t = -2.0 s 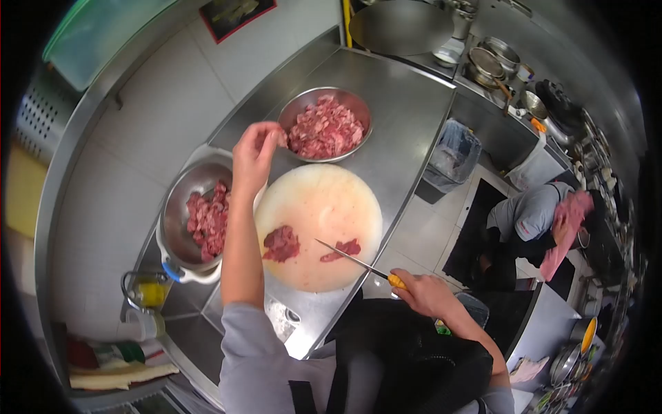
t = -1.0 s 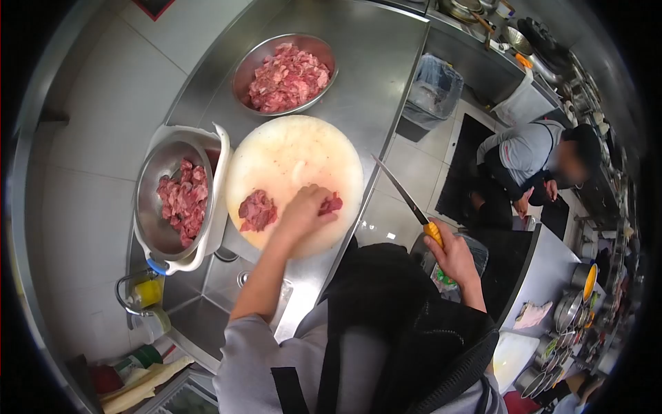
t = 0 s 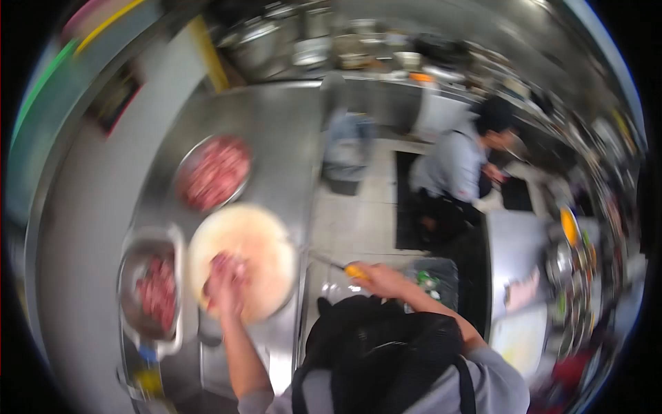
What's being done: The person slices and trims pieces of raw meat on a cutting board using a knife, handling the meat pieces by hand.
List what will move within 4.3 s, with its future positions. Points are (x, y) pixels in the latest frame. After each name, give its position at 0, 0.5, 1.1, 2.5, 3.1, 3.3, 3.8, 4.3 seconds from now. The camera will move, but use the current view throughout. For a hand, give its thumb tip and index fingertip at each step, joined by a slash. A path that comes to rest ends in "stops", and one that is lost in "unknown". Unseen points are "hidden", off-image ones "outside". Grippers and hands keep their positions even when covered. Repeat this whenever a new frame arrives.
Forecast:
knife with yellow handle: (336, 265) (359, 271) (341, 272) (314, 261) (301, 255) (303, 251) (315, 249) (330, 247)
long marbled strip of raw meat: hidden hidden hidden hidden (137, 250) (223, 255) (212, 257) (212, 257)
short pink strip of raw meat: hidden hidden hidden hidden (149, 257) (243, 254) (255, 252) (238, 251)
left hand: (231, 262)/(226, 254) (168, 167)/(168, 161) (230, 237)/(220, 227) (133, 276)/(134, 271) (124, 247)/(138, 239) (224, 253)/(228, 254) (255, 258)/(250, 252) (219, 240)/(230, 247)
right hand: (354, 283)/(351, 267) (375, 297)/(376, 282) (361, 299)/(362, 283) (341, 283)/(338, 265) (327, 280)/(325, 263) (328, 276)/(326, 261) (339, 273)/(338, 258) (357, 268)/(354, 253)

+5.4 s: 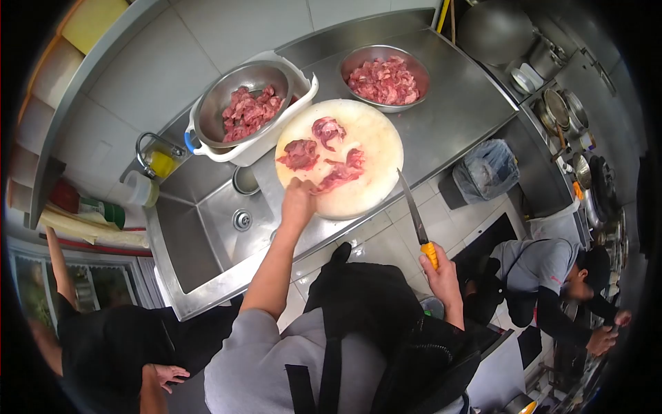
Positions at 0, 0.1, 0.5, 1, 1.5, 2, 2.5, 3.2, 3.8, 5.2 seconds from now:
knife with yellow handle: (418, 220) (414, 217) (370, 207) (358, 208) (356, 213) (364, 212) (336, 194) (392, 220) (434, 239) (423, 219)
short pink strip of raw meat: (335, 178) (331, 180) (335, 177) (335, 176) (336, 177) (335, 176) (336, 177) (341, 175) (375, 75) hidden
small chunk of raw meat: (355, 158) (355, 158) (355, 158) (355, 158) (355, 158) (355, 158) (355, 158) (355, 158) (355, 158) (329, 152)
left hand: (312, 195)/(315, 191) (299, 192)/(300, 189) (329, 189)/(324, 182) (326, 189)/(322, 186) (321, 188)/(320, 186) (316, 190)/(313, 182) (322, 190)/(320, 187) (334, 185)/(333, 171) (375, 76)/(370, 67) (342, 165)/(344, 157)
right hand: (422, 257)/(428, 244) (422, 253)/(428, 240) (388, 236)/(394, 222) (377, 234)/(386, 225) (380, 247)/(391, 244) (385, 245)/(397, 237) (357, 224)/(367, 220) (411, 256)/(421, 249) (434, 274)/(443, 274) (425, 252)/(433, 252)

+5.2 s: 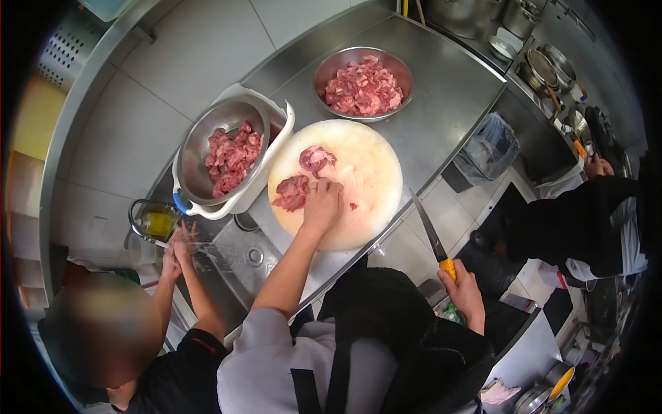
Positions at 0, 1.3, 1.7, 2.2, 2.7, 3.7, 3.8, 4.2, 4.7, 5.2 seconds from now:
knife with yellow handle: (433, 238) (435, 224) (438, 231) (422, 229) (439, 239) (413, 234) (412, 235) (431, 245) (429, 239) (419, 223)
long marbled strip of raw meat: (317, 159) (330, 156) (348, 196) (352, 182) (368, 160) (352, 200) (353, 197) (365, 190) (337, 206) (344, 213)
left hand: (339, 196)/(339, 187) (331, 138)/(334, 143) (342, 196)/(331, 188) (359, 187)/(353, 181) (348, 167)/(351, 154) (323, 223)/(333, 215) (340, 212)/(352, 211) (356, 207)/(362, 202) (343, 193)/(340, 203) (354, 195)/(360, 202)
right hand: (441, 273)/(449, 268) (444, 260)/(450, 256) (446, 266)/(451, 261) (435, 265)/(442, 259) (442, 269)/(450, 263) (423, 270)/(431, 262) (423, 271)/(432, 262) (437, 281)/(444, 274) (434, 273)/(442, 264) (426, 260)/(433, 249)

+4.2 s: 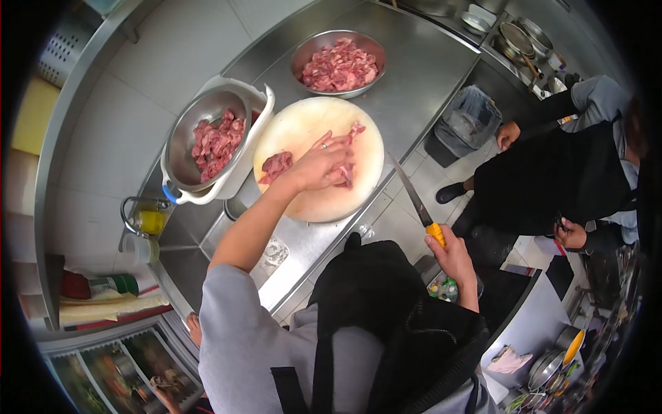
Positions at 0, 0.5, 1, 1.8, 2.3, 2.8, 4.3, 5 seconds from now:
knife with yellow handle: (418, 203) (415, 197) (402, 180) (358, 199) (358, 192) (360, 185) (387, 186) (405, 183)
long marbled strip of raw meat: (346, 155) (321, 176) (327, 178) (336, 187) (334, 185) (317, 204) (313, 190) (345, 160)
left hand: (339, 173)/(345, 167) (325, 163)/(324, 173) (335, 159)/(341, 166) (337, 180)/(338, 191) (328, 180)/(332, 190) (307, 180)/(294, 179) (311, 193)/(307, 185) (344, 173)/(333, 164)
right hand: (429, 238)/(435, 232) (425, 230)/(432, 222) (414, 216)/(420, 206) (381, 233)/(393, 224) (382, 221)/(394, 216) (379, 219)/(393, 213) (401, 219)/(407, 212) (416, 221)/(422, 215)

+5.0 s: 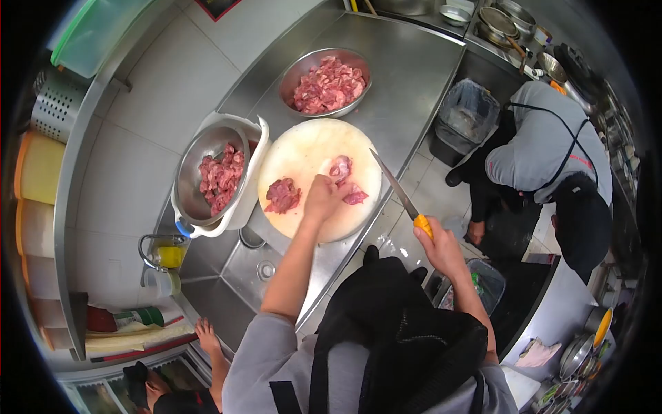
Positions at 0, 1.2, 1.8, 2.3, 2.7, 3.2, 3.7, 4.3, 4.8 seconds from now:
knife with yellow handle: (401, 194) (376, 195) (366, 203) (370, 208) (363, 204) (404, 224) (442, 243) (430, 225) (382, 201)
long marbled strip of raw meat: (343, 178) (346, 186) (347, 184) (348, 180) (348, 179) (351, 168) (318, 111) hidden hidden
left hand: (344, 191)/(333, 184) (331, 210)/(324, 208) (347, 200)/(340, 192) (345, 197)/(341, 192) (341, 195)/(337, 191) (349, 167)/(345, 160) (316, 97)/(319, 95) (260, 103)/(256, 95) (201, 192)/(195, 191)
right hand: (417, 230)/(424, 223) (399, 224)/(409, 213) (392, 232)/(403, 224) (394, 234)/(406, 227) (387, 230)/(400, 225) (431, 252)/(443, 244) (449, 276)/(460, 273) (435, 263)/(445, 261) (400, 232)/(407, 225)

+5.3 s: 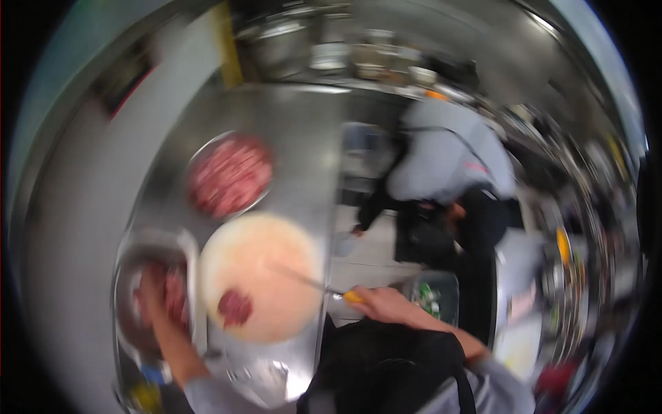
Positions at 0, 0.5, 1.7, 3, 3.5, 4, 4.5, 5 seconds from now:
knife with yellow handle: (321, 286) (315, 292) (353, 287) (347, 282) (345, 264) (328, 286) (347, 273) (376, 275)
thin red strip of raw meat: hidden hidden (250, 269) (281, 277) (295, 283) (289, 295) (294, 284) (286, 289)
left hand: (166, 268)/(163, 260) (225, 257)/(218, 247) (244, 269)/(235, 259) (294, 279)/(290, 279) (293, 291)/(286, 296) (280, 317)/(277, 316) (299, 294)/(293, 289) (290, 277)/(285, 278)
right hand: (352, 307)/(355, 294) (346, 313)/(351, 300) (386, 309)/(387, 297) (374, 305)/(375, 293) (367, 289)/(368, 281) (357, 298)/(364, 287) (373, 293)/(380, 282) (398, 297)/(402, 287)

